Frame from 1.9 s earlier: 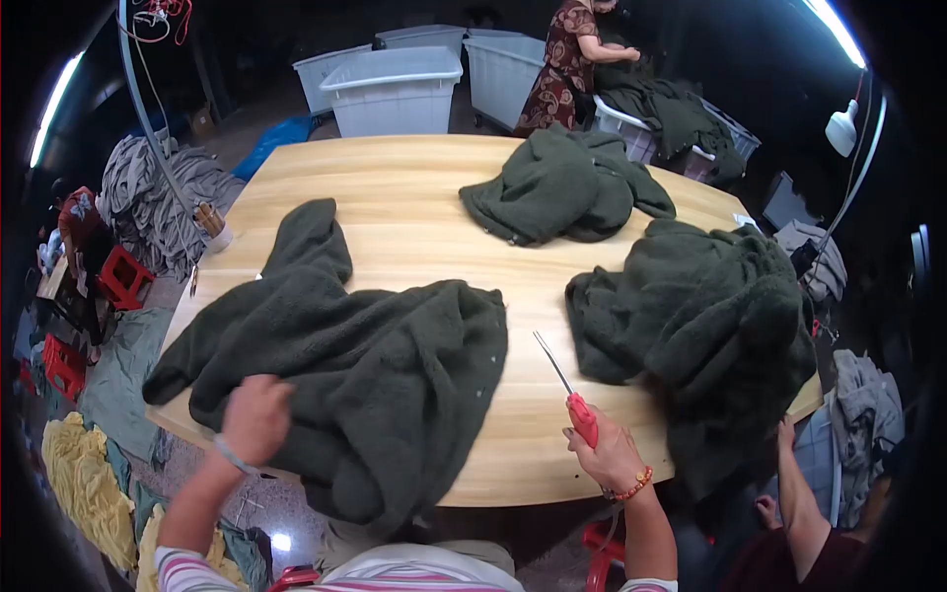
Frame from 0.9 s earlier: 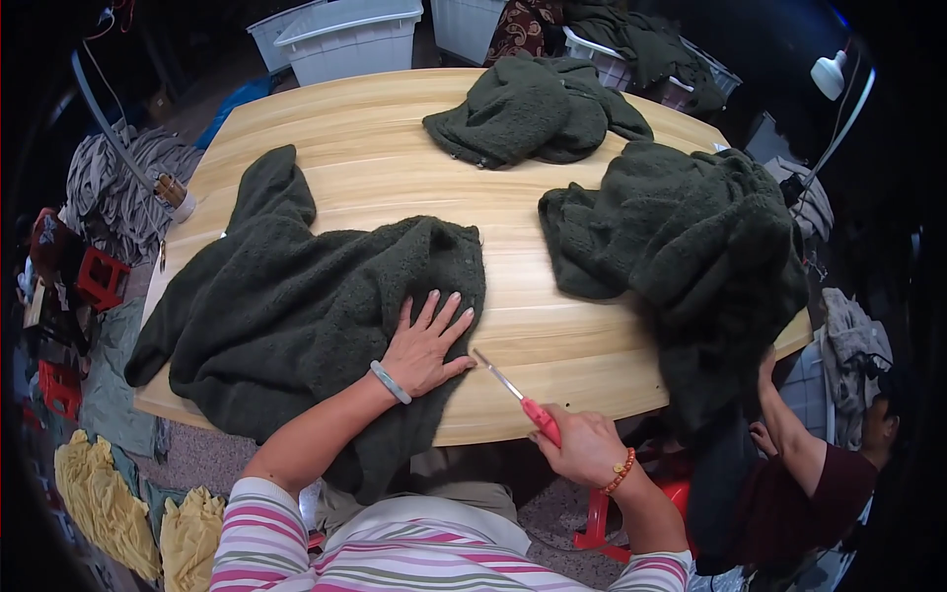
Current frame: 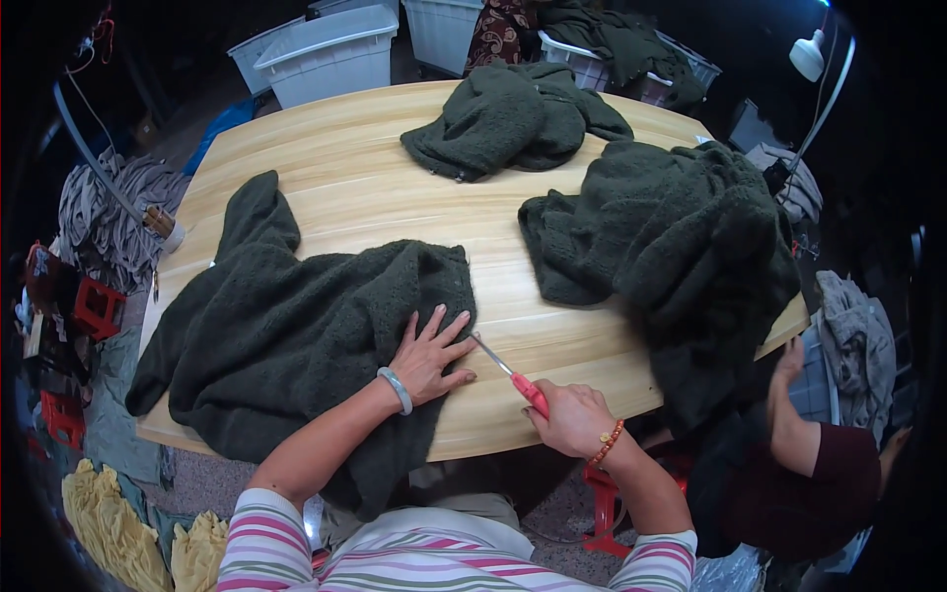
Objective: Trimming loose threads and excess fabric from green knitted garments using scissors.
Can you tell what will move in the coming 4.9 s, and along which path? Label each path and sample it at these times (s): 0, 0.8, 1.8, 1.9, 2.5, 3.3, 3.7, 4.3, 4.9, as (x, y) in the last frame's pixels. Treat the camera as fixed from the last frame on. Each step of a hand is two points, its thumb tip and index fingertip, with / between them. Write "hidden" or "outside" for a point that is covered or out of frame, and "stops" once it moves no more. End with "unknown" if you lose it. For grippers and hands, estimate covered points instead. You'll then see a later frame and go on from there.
red air blow gun with metal nozzle: (527, 389) (528, 349) (540, 368) (542, 369) (551, 377) (500, 363) (511, 350) (444, 376) (464, 343)
dark green knitted cardigan: (311, 336) (311, 336) (309, 350) (306, 353) (330, 353) (340, 356) (327, 349) (327, 381) (340, 397)
left hand: (469, 378)/(474, 339) (466, 332)/(467, 304) (481, 338)/(484, 313) (484, 340)/(487, 316) (276, 278)/(250, 250) (298, 263)/(270, 234) (226, 235)/(226, 226) (267, 396)/(254, 347) (285, 362)/(278, 353)
right hand: (528, 414)/(537, 396) (530, 373)/(543, 362) (542, 392)/(552, 374) (544, 393)/(553, 375) (551, 400)/(553, 382) (499, 388)/(500, 361) (508, 374)/(512, 351) (444, 396)/(442, 366) (472, 364)/(472, 340)

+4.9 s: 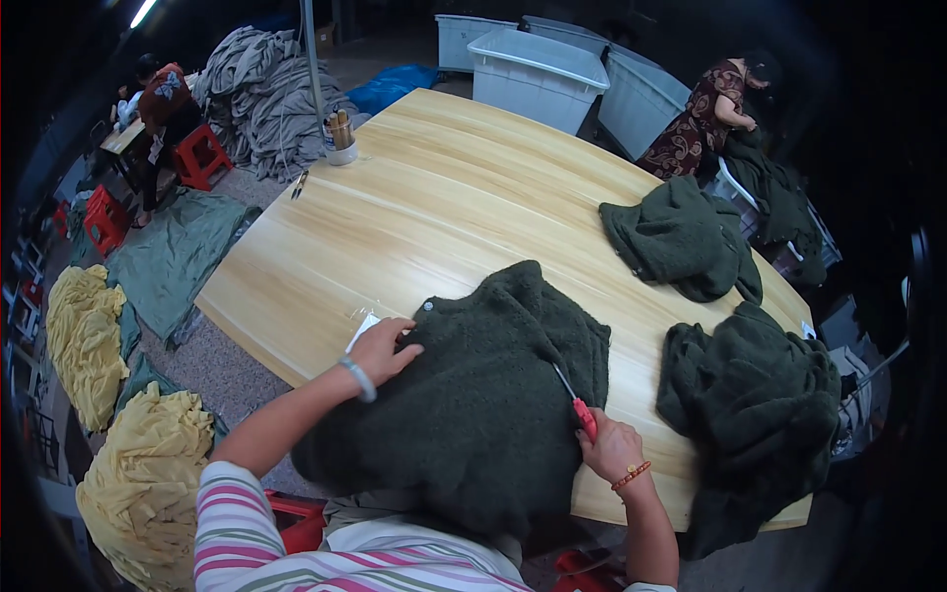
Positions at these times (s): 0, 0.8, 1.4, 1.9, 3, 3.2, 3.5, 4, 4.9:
red air blow gun with metal nozzle: (583, 414) (658, 426) (579, 403) (577, 397) (589, 376) (594, 378) (595, 386) (587, 380) (538, 399)
dark green knitted cardigan: (466, 407) (541, 418) (528, 422) (528, 422) (528, 422) (528, 422) (521, 419) (540, 409) (551, 421)
left hand: (418, 344)/(412, 331) (545, 364)/(554, 327) (550, 394)/(567, 364) (544, 371)/(556, 347) (548, 365)/(556, 335) (540, 346)/(545, 322) (531, 321)/(528, 296) (528, 314)/(528, 293) (468, 323)/(472, 313)
right hand: (582, 434)/(590, 415) (649, 445)/(660, 435) (578, 423)/(590, 410) (573, 419)/(587, 405) (582, 402)/(597, 391) (587, 404)/(601, 396) (588, 406)/(601, 400) (579, 404)/(592, 400) (540, 427)/(550, 417)

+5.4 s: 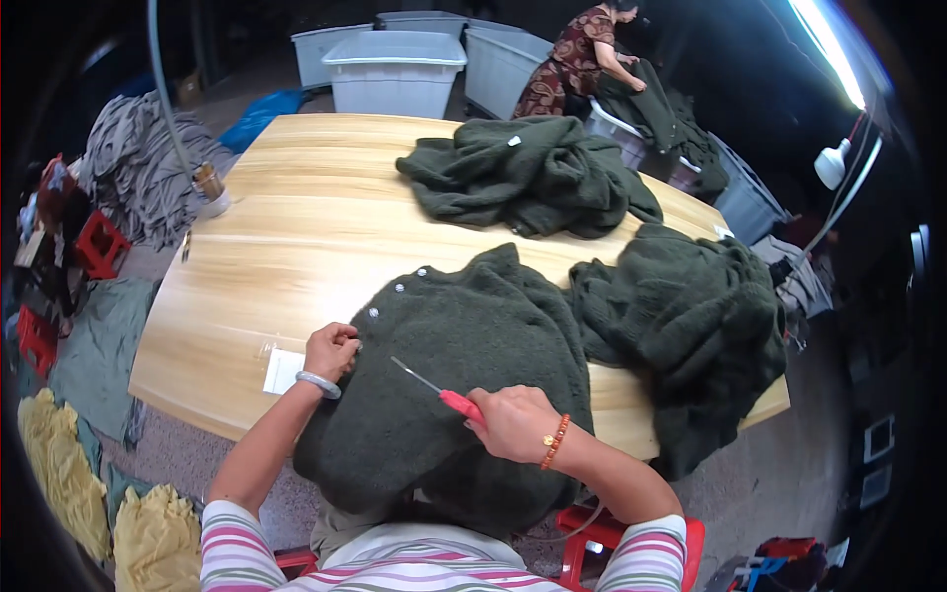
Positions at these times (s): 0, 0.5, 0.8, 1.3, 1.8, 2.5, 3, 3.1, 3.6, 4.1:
red air blow gun with metal nozzle: (459, 403) (483, 379) (485, 363) (471, 360) (523, 361) (705, 342) (788, 326) (795, 339) (661, 397) (613, 372)
dark green knitted cardigan: (451, 392) (443, 396) (444, 396) (448, 393) (445, 400) (506, 419) (772, 257) (760, 275) (695, 308) (695, 308)
left hand: (352, 344)/(351, 337) (396, 302)/(390, 286) (402, 300)/(401, 289) (390, 290)/(385, 285) (385, 317)/(373, 293) (500, 432)/(503, 370) (793, 280)/(796, 179) (736, 339)/(758, 269) (484, 304)/(477, 260) (527, 252)/(542, 208)
right hand: (463, 427)/(470, 410) (487, 403)/(496, 388) (491, 384)/(501, 372) (474, 382)/(484, 371) (529, 383)/(538, 378) (534, 478)/(528, 464) (788, 289)/(791, 275) (786, 332)/(786, 333) (650, 410)/(659, 387) (601, 380)/(594, 368)

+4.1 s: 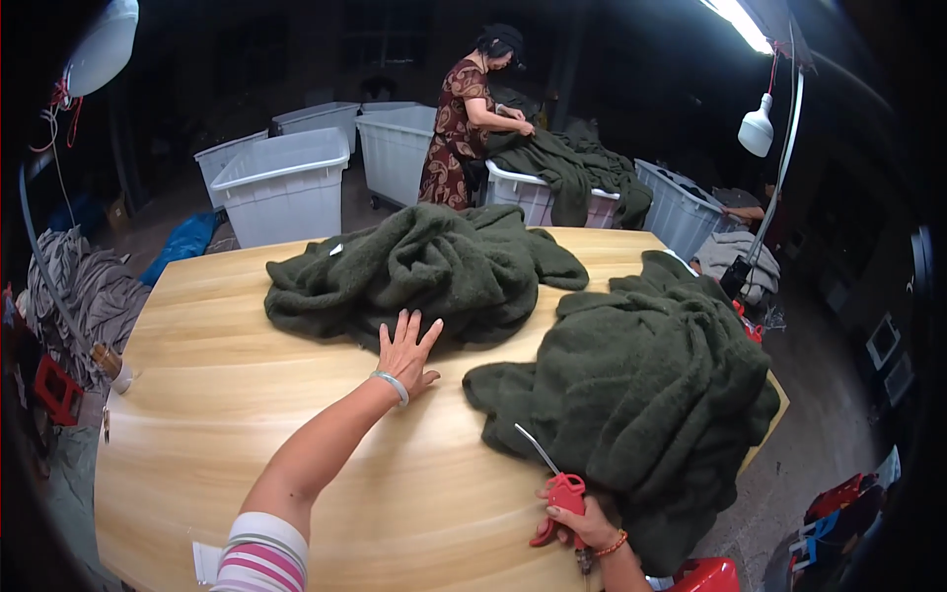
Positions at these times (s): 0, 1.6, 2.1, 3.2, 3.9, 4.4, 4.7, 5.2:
red air blow gun with metal nozzle: (564, 494) (558, 489) (554, 484) (600, 574) (357, 585) (827, 537) (562, 524) (604, 508)
dark green knitted cardigan: (407, 269) (407, 269) (407, 269) (191, 448) (151, 473) (400, 484) (384, 520) (358, 525)
dark green knitted cardigan: hidden (455, 334) (424, 331) (383, 395) stops
left hand: (434, 377)/(437, 323) (387, 466)/(395, 423) (414, 409)/(418, 392) (117, 389)/(121, 370) unknown
right hand: (549, 511)/(540, 494) (542, 500)/(550, 517) (543, 494)/(550, 509) (574, 587)/outside outside/(317, 568) (712, 583)/(769, 533) (540, 563)/(552, 532) (581, 538)/(579, 537)

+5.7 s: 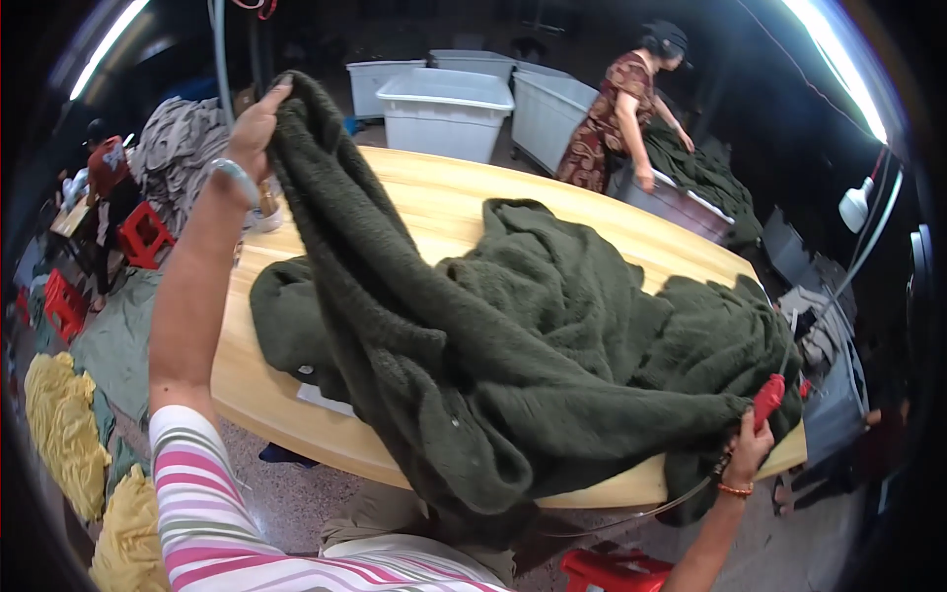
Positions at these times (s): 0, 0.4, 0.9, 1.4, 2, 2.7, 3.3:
red air blow gun with metal nozzle: (768, 398) (800, 333) (593, 425) (531, 448) (562, 478) (471, 449) (471, 453)
dark green knitted cardigan: (466, 377) (484, 335) (477, 372) (474, 379) (475, 369) (481, 363) (481, 363)
left hand: (292, 85)/(311, 94) (277, 76)/(298, 86) (428, 310)/(426, 303) (372, 320)/(366, 316) (416, 415)/(408, 383) (422, 422)/(427, 396) (419, 423)/(426, 400)
right hand: (750, 408)/(744, 416) (780, 339)/(775, 347) (566, 456)/(575, 432) (517, 481)/(523, 455) (555, 495)/(569, 480) (476, 473)/(485, 456) (477, 476)/(487, 458)

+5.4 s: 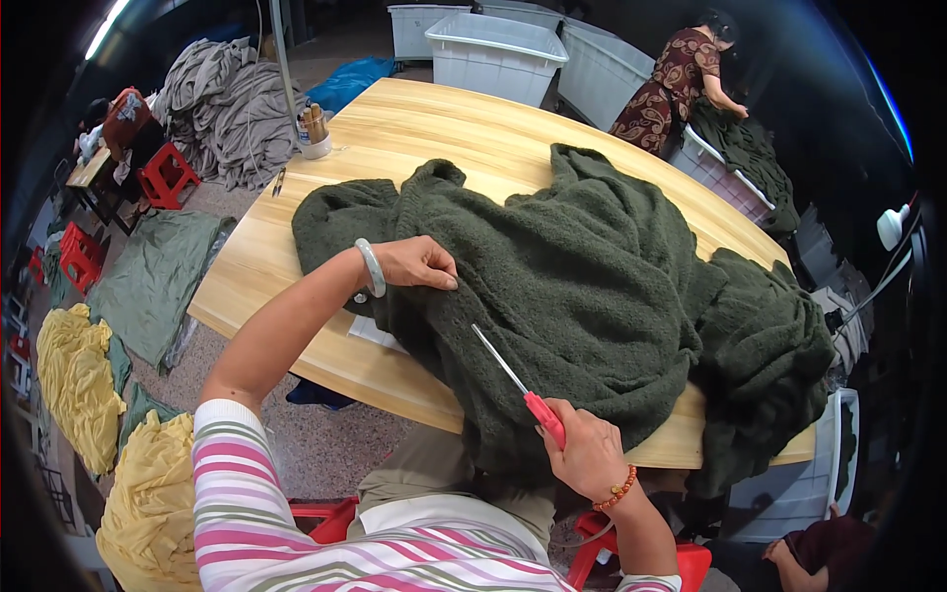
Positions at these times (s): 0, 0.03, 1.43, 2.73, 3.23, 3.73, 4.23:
red air blow gun with metal nozzle: (543, 414) (542, 414) (536, 448) (550, 482) (545, 470) (542, 457) (606, 431)
dark green knitted cardigan: (547, 311) (546, 310) (545, 317) (543, 324) (533, 326) (539, 320) (528, 320)
left hand: (454, 289)/(445, 290) (454, 291)/(443, 293) (439, 349)/(441, 348) (457, 388)/(455, 383) (440, 337)/(448, 348) (429, 426)/(436, 432) (429, 185)/(408, 176)
right hand: (545, 431)/(547, 405) (544, 430)/(546, 404) (538, 465)/(543, 442) (555, 496)/(558, 477) (546, 487)/(551, 464) (539, 474)/(541, 447) (594, 448)/(599, 422)

